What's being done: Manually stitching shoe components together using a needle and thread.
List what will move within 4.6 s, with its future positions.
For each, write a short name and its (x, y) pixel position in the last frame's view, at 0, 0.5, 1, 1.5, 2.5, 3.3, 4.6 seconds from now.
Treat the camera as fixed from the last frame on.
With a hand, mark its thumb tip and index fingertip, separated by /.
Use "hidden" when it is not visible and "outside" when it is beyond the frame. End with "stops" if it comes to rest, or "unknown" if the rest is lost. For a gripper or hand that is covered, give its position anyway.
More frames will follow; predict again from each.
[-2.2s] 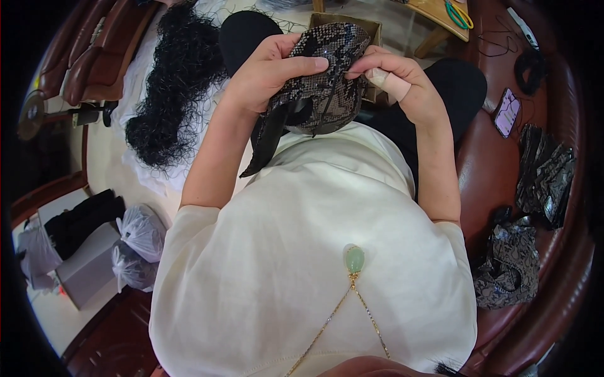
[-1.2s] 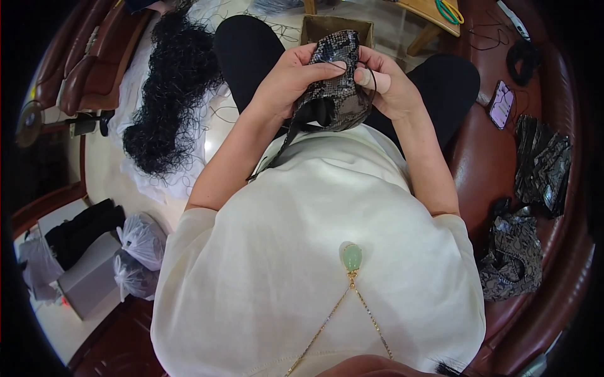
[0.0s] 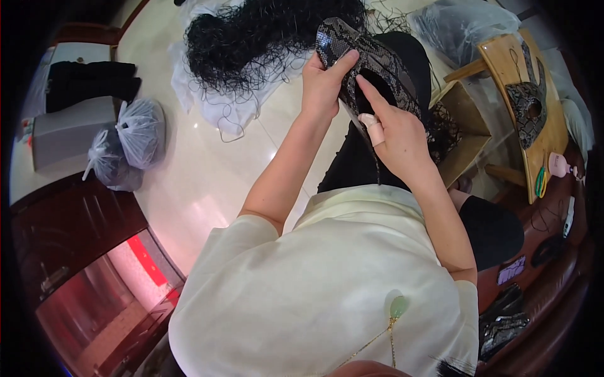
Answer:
snakeskin-patterned shoe upper: (373, 66) (365, 62) (367, 66) (369, 70) (372, 72) (376, 61) (458, 197)
left hand: (352, 56)/(349, 54) (353, 59)/(352, 56) (352, 62)/(349, 58) (352, 64)/(351, 62) (354, 64)/(353, 61) (368, 63)/(364, 59) (500, 167)/(507, 164)
right hand: (372, 123)/(367, 83) (367, 110)/(366, 71) (362, 118)/(359, 80) (367, 121)/(361, 79) (366, 112)/(364, 78) (375, 115)/(373, 78) (496, 193)/(501, 192)

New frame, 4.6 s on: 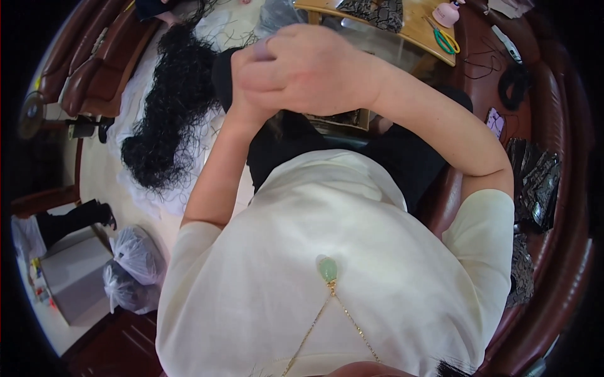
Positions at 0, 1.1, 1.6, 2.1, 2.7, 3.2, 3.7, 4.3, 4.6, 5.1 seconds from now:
snakeskin-patterned shoe upper: (283, 115) (310, 76) (256, 26) (246, 32) (267, 44) (307, 46) (322, 37) (314, 41) (317, 52) (324, 61)
black stitching thread: hidden hidden (574, 200) (531, 160) (468, 161) (290, 74) hidden hidden hidden hidden
left hand: (291, 64)/(288, 56) (313, 65)/(308, 59) (252, 28)/(246, 27) (237, 35)/(230, 36) (248, 41)/(247, 34) (305, 63)/(299, 43) (326, 73)/(325, 66) (313, 84)/(311, 89) (302, 83)/(303, 87) (311, 88)/(314, 86)
right hand: (271, 82)/(265, 78) (320, 34)/(309, 39) unknown

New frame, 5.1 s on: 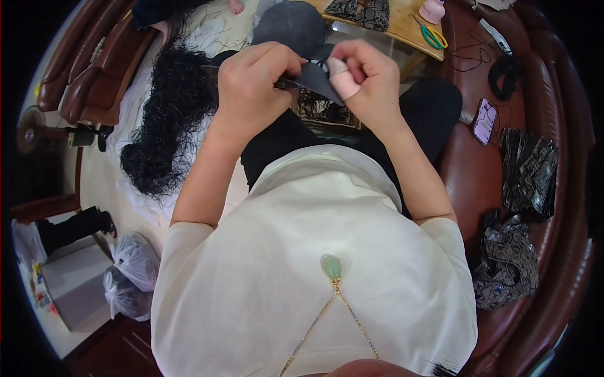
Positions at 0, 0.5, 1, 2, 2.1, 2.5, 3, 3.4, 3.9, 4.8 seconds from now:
snakeskin-patterned shoe upper: (302, 55) (316, 55) (307, 51) (303, 64) (302, 73) (316, 38) (316, 53) (311, 66) (229, 74) (233, 76)
metal sewing needle: hidden (331, 46) (332, 65) (334, 104) (336, 105) hidden hidden hidden hidden (256, 136)
black stitching thread: hidden (329, 79) (326, 53) (326, 44) (326, 43) (326, 39) (311, 161) (320, 157) hidden hidden
left hand: (292, 80)/(292, 77) (307, 75)/(302, 86) (306, 81)/(306, 87) (292, 53)/(292, 47) (296, 53)/(298, 49) (310, 63)/(314, 56) (305, 82)/(308, 74) (303, 89)/(304, 83) (189, 60)/(192, 60) (193, 75)/(194, 78)
right hand: (334, 72)/(330, 68) (343, 73)/(340, 70) (334, 55)/(333, 51) (324, 65)/(314, 52) (328, 63)/(317, 51) (338, 67)/(335, 48) (331, 100)/(315, 108) (343, 116)/(329, 114) (283, 88)/(273, 81) (268, 125)/(243, 110)

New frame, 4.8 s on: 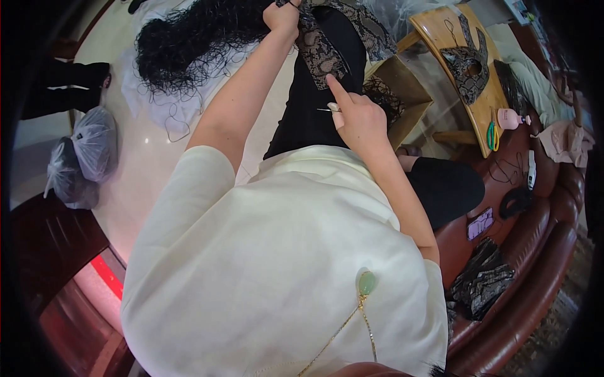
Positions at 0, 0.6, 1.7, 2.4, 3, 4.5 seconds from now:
snakeskin-patterned shoe upper: (330, 33) (317, 28) (320, 22) (330, 25) (328, 27) (328, 33)
metal sewing needle: (325, 109) (317, 112) (324, 98) (329, 105) (314, 114) (316, 124)
left hand: (296, 0)/(293, 4) (275, 7)/(267, 9) outside outside outside/(306, 1) outside/(304, 2)
right hand: (342, 108)/(334, 78) (333, 113)/(325, 79) (338, 105)/(331, 73) (339, 111)/(330, 78) (327, 116)/(315, 86) (329, 123)/(323, 89)

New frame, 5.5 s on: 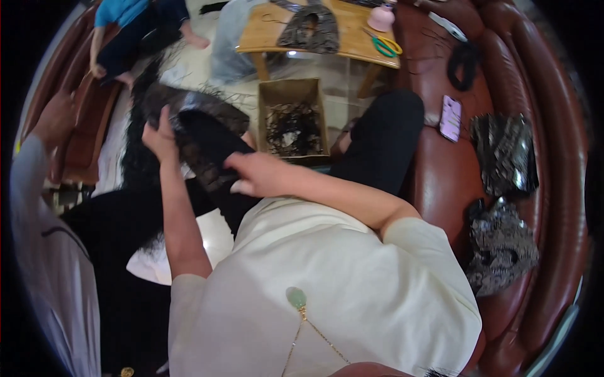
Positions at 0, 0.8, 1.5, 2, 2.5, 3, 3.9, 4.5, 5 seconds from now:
snakeskin-patterned shoe upper: (196, 123) (204, 88) (75, 156) (184, 106) (248, 109) (251, 114) (259, 115) (261, 115) (261, 133)
metal sewing needle: hidden hidden hidden hidden (266, 113) (268, 114) (275, 115) (278, 116) (279, 125)
black stitching thread: hidden (371, 163) (272, 133) (186, 116) (224, 122) (238, 140) (256, 133) (255, 135) (267, 159)
left hand: (166, 109)/(164, 111) (199, 92)/(190, 90) (95, 139)/(86, 139) (177, 116)/(175, 110) (228, 104)/(233, 107) (235, 103)/(244, 105) (253, 133)/(254, 115) (256, 132)/(259, 113) (255, 124)/(259, 115)
right hand: (240, 187)/(233, 169) (539, 174)/(545, 169) (462, 124)/(458, 116) (427, 121)/(426, 114) (293, 124)/(280, 115) (295, 130)/(277, 119) (312, 135)/(290, 119) (312, 132)/(289, 119) (307, 126)/(289, 125)

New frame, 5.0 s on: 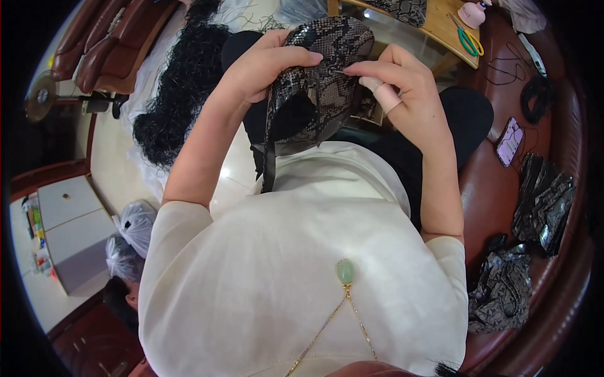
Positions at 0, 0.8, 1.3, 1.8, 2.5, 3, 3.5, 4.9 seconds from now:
snakeskin-patterned shoe upper: (319, 74) (324, 92) (325, 88) (324, 92) (341, 94) (345, 65) (350, 105) (407, 47)
metal sewing needle: (342, 72) (353, 93) (355, 91) (356, 99) hidden hidden hidden hidden
black stitching thread: (318, 104) (337, 121) (334, 117) (337, 125) (328, 151) hidden hidden hidden
left hand: (314, 62)/(321, 54) (333, 87)/(343, 75) (331, 86)/(339, 72) (332, 91)/(342, 75) (348, 111)/(349, 99) (371, 42)/(378, 39) (364, 42)/(373, 46) (414, 61)/(421, 46)
right hand: (372, 82)/(353, 74) (365, 92)/(351, 89) (374, 99)/(358, 92) (366, 100)/(351, 96) (358, 116)/(361, 99) (386, 62)/(394, 59) (369, 69)/(372, 65) (430, 58)/(432, 59)

